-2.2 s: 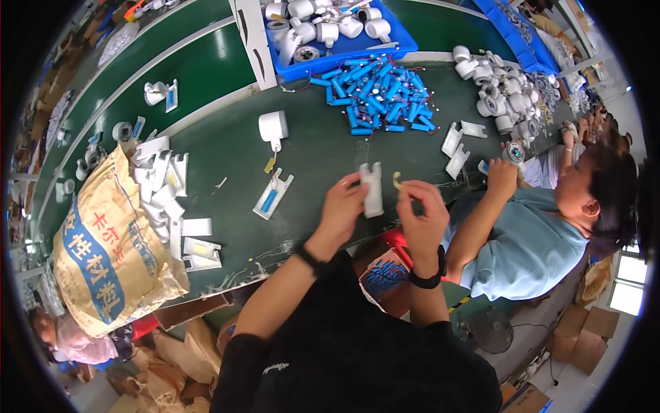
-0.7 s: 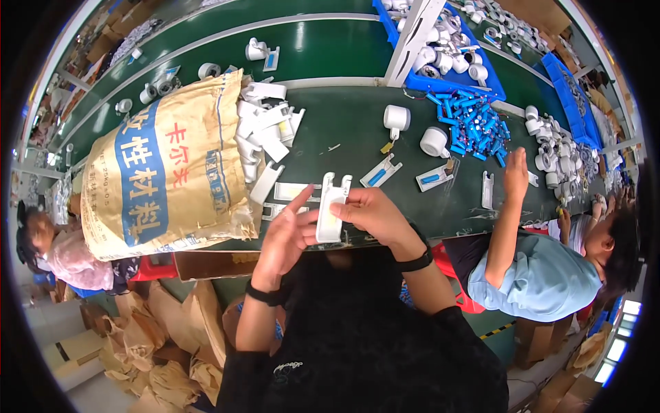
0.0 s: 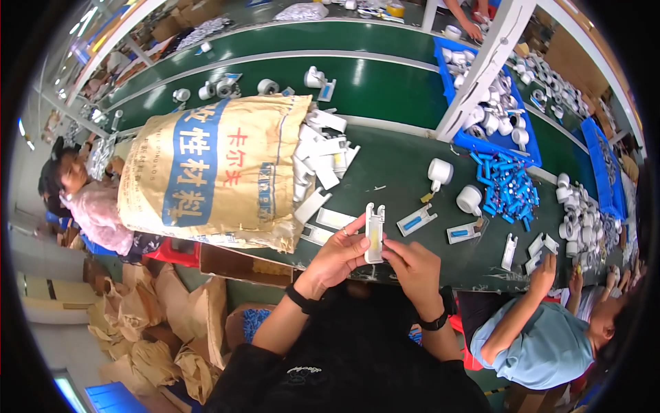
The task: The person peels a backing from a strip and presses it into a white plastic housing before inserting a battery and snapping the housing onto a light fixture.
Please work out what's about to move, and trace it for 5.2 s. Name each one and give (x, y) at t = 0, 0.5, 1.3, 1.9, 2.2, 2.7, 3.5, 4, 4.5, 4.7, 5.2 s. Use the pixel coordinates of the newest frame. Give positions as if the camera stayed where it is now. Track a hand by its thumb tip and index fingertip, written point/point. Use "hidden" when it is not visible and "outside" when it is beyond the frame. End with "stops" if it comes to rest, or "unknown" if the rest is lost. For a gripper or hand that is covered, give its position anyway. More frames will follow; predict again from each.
white plastic housing: (374, 233) (380, 241) (395, 243) (415, 246) (422, 249) (475, 258) (502, 255) stops
white plastic housing: (335, 219) (335, 219) (335, 219) (335, 219) (335, 219) (335, 219) (336, 220) (349, 225) (381, 240) (399, 237) (419, 260)
left hand: (366, 240)/(370, 214) (368, 245)/(374, 219) (382, 248)/(385, 223) (402, 249)/(401, 227) (407, 251)/(406, 229) (471, 260)/(468, 246) (327, 227)/(331, 208) (337, 237)/(333, 221) (363, 234)/(368, 221) (381, 237)/(383, 219) (403, 256)/(410, 235)
right hand: (388, 251)/(388, 241) (385, 262)/(382, 257) (393, 268)/(392, 264) (410, 268)/(411, 263) (415, 267)/(417, 263) (495, 275)/(497, 273) (370, 234)/(367, 237) (360, 222)/(364, 218) (393, 257)/(394, 250) (402, 263)/(401, 257) (413, 290)/(413, 286)

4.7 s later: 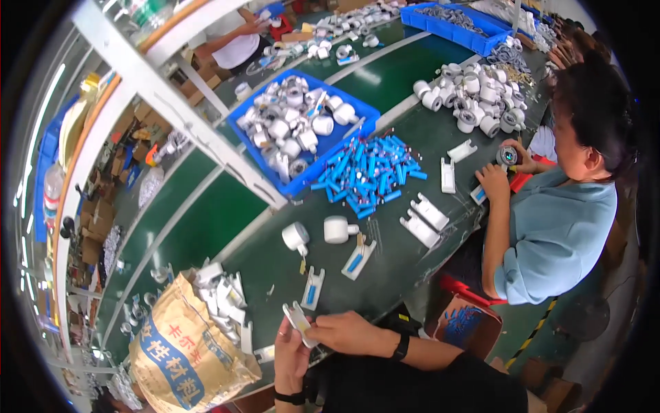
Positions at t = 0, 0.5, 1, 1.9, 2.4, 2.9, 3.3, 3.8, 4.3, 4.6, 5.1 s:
white plastic housing: (300, 324) (316, 335) (324, 383) (408, 246) stops
white plastic housing: (265, 354) (265, 354) (265, 354) (265, 354) (265, 354) (289, 348) (286, 338) (291, 334) (305, 335) (382, 283) (398, 247)
yellow backing strips: hidden hidden (345, 362) (449, 378) (389, 366) (321, 343) hidden hidden hidden (391, 317) (414, 316)
left hand: (296, 329)/(292, 312) (318, 332)/(312, 311) (318, 383)/(320, 360) (366, 256)/(364, 247) (238, 345)/(230, 331) (289, 356)/(279, 343) (301, 355)/(275, 329) (285, 339)/(283, 318) (303, 339)/(297, 317) (382, 283)/(380, 271) (395, 254)/(385, 248)
right hand: (323, 337)/(315, 335) (334, 358)/(331, 356) (353, 362)/(352, 360) (450, 356)/(449, 371) (369, 358)/(363, 377) (297, 344)/(303, 331) (301, 330)/(305, 336) (313, 343)/(300, 343) (322, 335)/(315, 335) (398, 317)/(396, 313) (422, 315)/(419, 311)

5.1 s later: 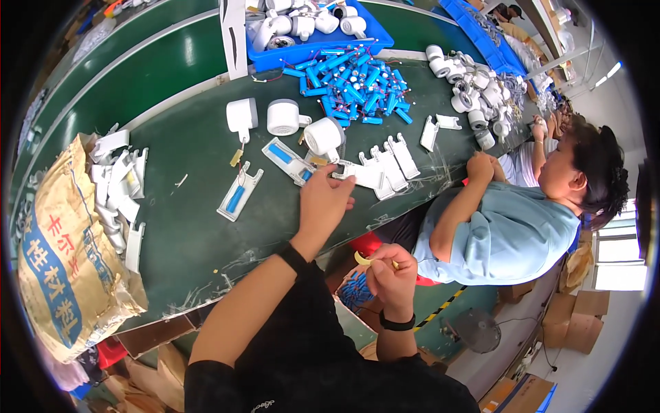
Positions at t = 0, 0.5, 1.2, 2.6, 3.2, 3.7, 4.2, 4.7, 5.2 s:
white plastic housing: (359, 173) (329, 158) stops
white plastic housing: (134, 247) (134, 247) (187, 243) (323, 201) (333, 186) stops
white plastic housing: hidden hidden (125, 206) (125, 206) (125, 206) (110, 199) (196, 275) (181, 264) (189, 267)
yellow backing strips: (363, 259) (356, 263) hidden (341, 218) (357, 250) (257, 289) (239, 295) (259, 271) (279, 246)
left hand: (354, 179)/(338, 170) (229, 220)/(222, 205) (168, 237)/(177, 219) (317, 217)/(309, 194) (186, 186)/(173, 167) (126, 212)/(113, 198) (179, 300)/(167, 251) (173, 267)/(173, 233) (188, 270)/(185, 236)
right hand: (373, 262)/(372, 255) (362, 240)/(357, 256) (200, 263)/(192, 252) (349, 221)/(348, 219) (349, 228)/(344, 240) (233, 252)/(246, 268) (194, 272)/(199, 282) (219, 283)/(207, 268) (217, 285)/(202, 282)

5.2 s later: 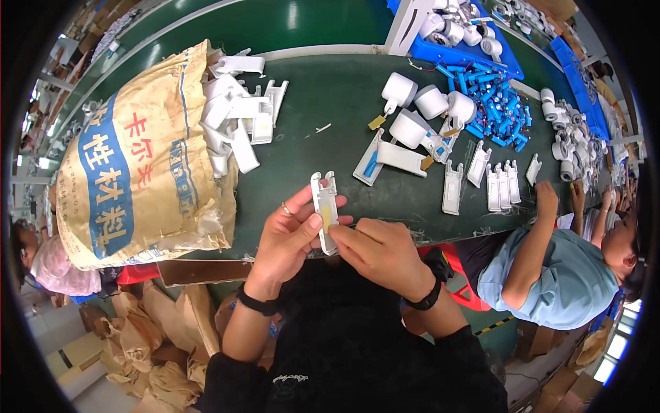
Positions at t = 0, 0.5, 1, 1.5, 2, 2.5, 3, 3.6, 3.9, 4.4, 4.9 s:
white plastic housing: (326, 213) (387, 218) (453, 192) (483, 177) stops
white plastic housing: (243, 149) (243, 149) (243, 149) (243, 149) (243, 146) (265, 176) (297, 203) (302, 207) (308, 212) (343, 217) (477, 187)
yellow backing strips: (418, 223) (439, 208) (456, 241) (459, 247) (397, 249) (387, 226) hidden hidden hidden (374, 198) (490, 270)
left hand: (318, 216)/(323, 181) (381, 216)/(384, 196) (451, 215)/(440, 184) (461, 200)/(452, 173) (258, 162)/(241, 142) (266, 176)/(258, 147) (288, 198)/(297, 170) (301, 204)/(307, 169) (303, 203)/(316, 174) (337, 209)/(346, 186) (425, 215)/(413, 182)
right hand: (342, 240)/(332, 232) (443, 219)/(444, 213) (457, 250)/(462, 244) (464, 254)/(463, 250) (387, 220)/(389, 240) (349, 219)/(344, 201) (317, 230)/(304, 222) (324, 238)/(311, 229) (328, 238)/(315, 233) (382, 203)/(384, 199) (502, 253)/(494, 259)

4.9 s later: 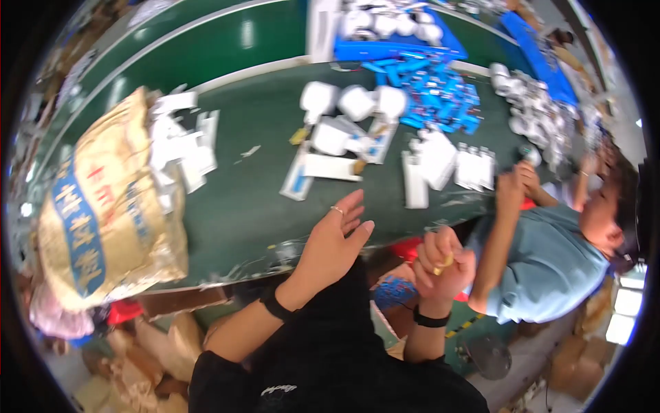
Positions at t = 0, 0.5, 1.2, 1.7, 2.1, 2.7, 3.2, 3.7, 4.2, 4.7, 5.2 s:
white plastic housing: (181, 147) (181, 147) (181, 147) (178, 171) (229, 227) (260, 228) (401, 192) stops
yellow backing strips: (442, 265) (427, 287) (372, 270) (325, 253) (350, 253) (382, 253) (404, 253) (395, 273) hidden hidden hidden
left hand: (361, 220)/(346, 189) (428, 195)/(401, 169) (316, 180)/(312, 167) (174, 178)/(173, 150) (209, 227)/(217, 190) (242, 228)/(252, 198) (373, 216)/(357, 189) (322, 238)/(317, 210) (193, 326)/(186, 318) (201, 293)/(190, 285) (276, 140)/(263, 106)
right hand: (453, 245)/(445, 253) (440, 256)/(432, 276) (427, 236)/(408, 266) (297, 239)/(291, 245) (255, 253)/(238, 248) (274, 242)/(265, 235) (408, 257)/(411, 252) (395, 255)/(393, 264) (205, 270)/(208, 262) (218, 338)/(213, 328) (347, 138)/(367, 131)

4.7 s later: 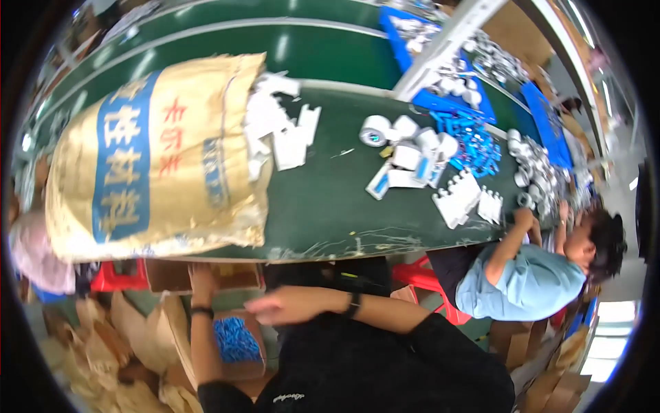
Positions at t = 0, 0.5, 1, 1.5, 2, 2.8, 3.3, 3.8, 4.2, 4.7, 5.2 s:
white round fixture with battery housing: (375, 131) (388, 135) (363, 127) (326, 134) (323, 133) (343, 127) (332, 128) (322, 128) (322, 126) (322, 126) (336, 78)
white round fixture with battery housing: (405, 127) (405, 127) (405, 127) (405, 127) (405, 127) (412, 133) (404, 139) (399, 140) (399, 138) (396, 140) (371, 97)
white round fixture with battery housing: (406, 156) (406, 156) (406, 156) (406, 156) (408, 157) (422, 168) (431, 175) stops
left hand: (224, 268)/(213, 258) (393, 150)/(394, 122) (355, 132)/(374, 117) (327, 153)/(323, 153) (338, 166)/(319, 163) (353, 157)/(350, 160) (343, 161)/(342, 163) (335, 159)/(332, 163) (335, 157)/(332, 160) (336, 156)/(334, 160) (332, 84)/(336, 90)
right hand: (267, 312)/(257, 302) (430, 167)/(439, 167) (416, 165)/(421, 159) (356, 190)/(356, 191) (395, 162)/(386, 149) (392, 158)/(389, 153) (380, 161)/(382, 158) (373, 161)/(373, 157) (373, 159)/(372, 155) (370, 159)/(370, 155) (337, 84)/(341, 80)

